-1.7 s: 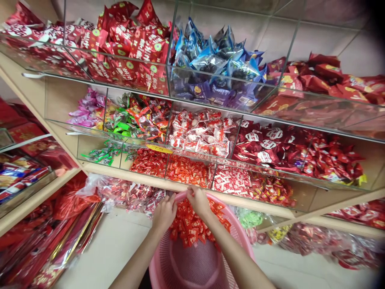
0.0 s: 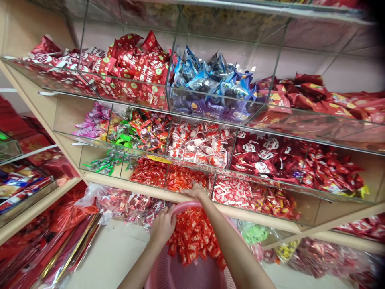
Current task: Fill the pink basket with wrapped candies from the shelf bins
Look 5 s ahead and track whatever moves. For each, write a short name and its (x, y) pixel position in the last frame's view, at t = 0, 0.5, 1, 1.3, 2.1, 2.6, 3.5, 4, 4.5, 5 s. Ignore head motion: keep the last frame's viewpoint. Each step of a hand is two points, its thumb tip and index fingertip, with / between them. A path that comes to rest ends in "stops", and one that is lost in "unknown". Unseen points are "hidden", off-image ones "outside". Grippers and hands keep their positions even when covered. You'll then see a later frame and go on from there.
pink plastic basket: (194, 258) (194, 259) (195, 261) (197, 264) (198, 263) (197, 265) (198, 264) (199, 265) (199, 270) (200, 271)
handful of red-orange wrapped candies: hidden (193, 187) (197, 196) (202, 205) (195, 215) hidden hidden hidden hidden hidden
left hand: (173, 215)/(174, 204) (173, 214)/(174, 205) (173, 215)/(174, 205) (173, 215)/(174, 205) (173, 215)/(175, 205) (179, 215)/(174, 205) (188, 212)/(188, 206) (185, 216)/(190, 207) (185, 212)/(189, 205) (185, 213)/(188, 205)

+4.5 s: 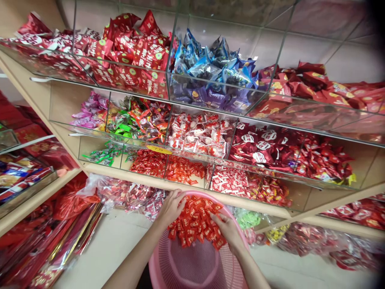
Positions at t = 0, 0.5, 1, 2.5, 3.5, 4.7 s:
pink plastic basket: (197, 250) (198, 251) (198, 251) (198, 252) (193, 235) (194, 237)
right hand: (211, 214)/(211, 220) (216, 224)/(216, 229) (213, 226)/(214, 226) (224, 232)/(221, 229) (191, 166)/(194, 163) (183, 183)/(191, 174)

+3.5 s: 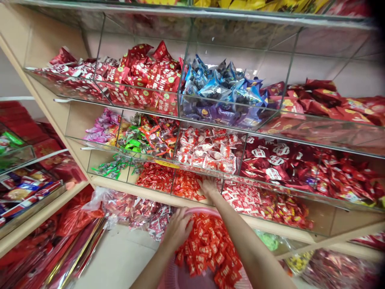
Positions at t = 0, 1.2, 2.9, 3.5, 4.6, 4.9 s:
pink plastic basket: (203, 262) (204, 264) (203, 265) (207, 279) (208, 283) (209, 283)
handful of red-orange wrapped candies: hidden (201, 190) hidden (208, 211) (237, 258) (236, 276)
right hand: (198, 180)/(202, 176) (190, 198)/(199, 188) unknown

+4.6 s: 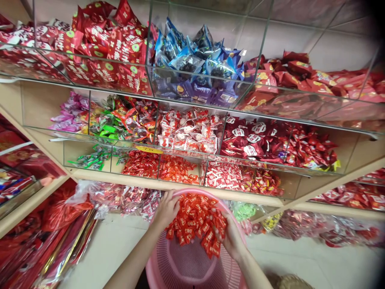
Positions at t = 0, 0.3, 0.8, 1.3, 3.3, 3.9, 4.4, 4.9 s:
handful of red-orange wrapped candies: (219, 226) (218, 240) (216, 237) (223, 234) (219, 240) (222, 236) (208, 240) hidden
right hand: (219, 212)/(214, 210) (216, 224)/(214, 226) (215, 223)/(213, 227) (224, 224)/(223, 224) (217, 224)/(216, 228) (222, 223)/(220, 225) (208, 237)/(206, 229) (214, 223)/(212, 227)

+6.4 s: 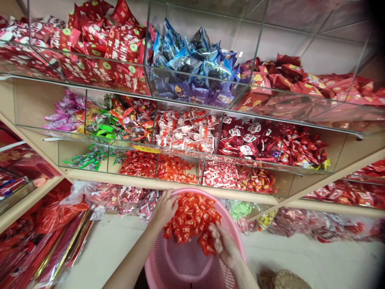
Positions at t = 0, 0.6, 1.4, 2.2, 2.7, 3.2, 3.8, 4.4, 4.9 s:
handful of red-orange wrapped candies: hidden hidden hidden hidden (187, 176) (197, 184) (214, 198) hidden hidden
right hand: (214, 222)/(211, 225) (186, 175)/(187, 171) (176, 181)/(185, 174) (179, 180)/(183, 180) (181, 178)/(184, 178) unknown

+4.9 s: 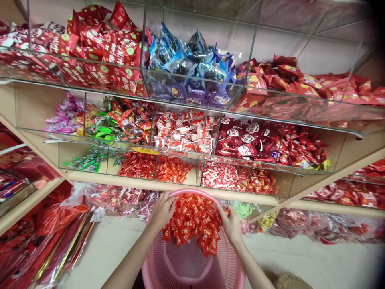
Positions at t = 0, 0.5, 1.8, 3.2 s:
right hand: (218, 206)/(217, 207) (212, 215)/(212, 214) (208, 214)/(205, 198) (207, 262)/(199, 249)

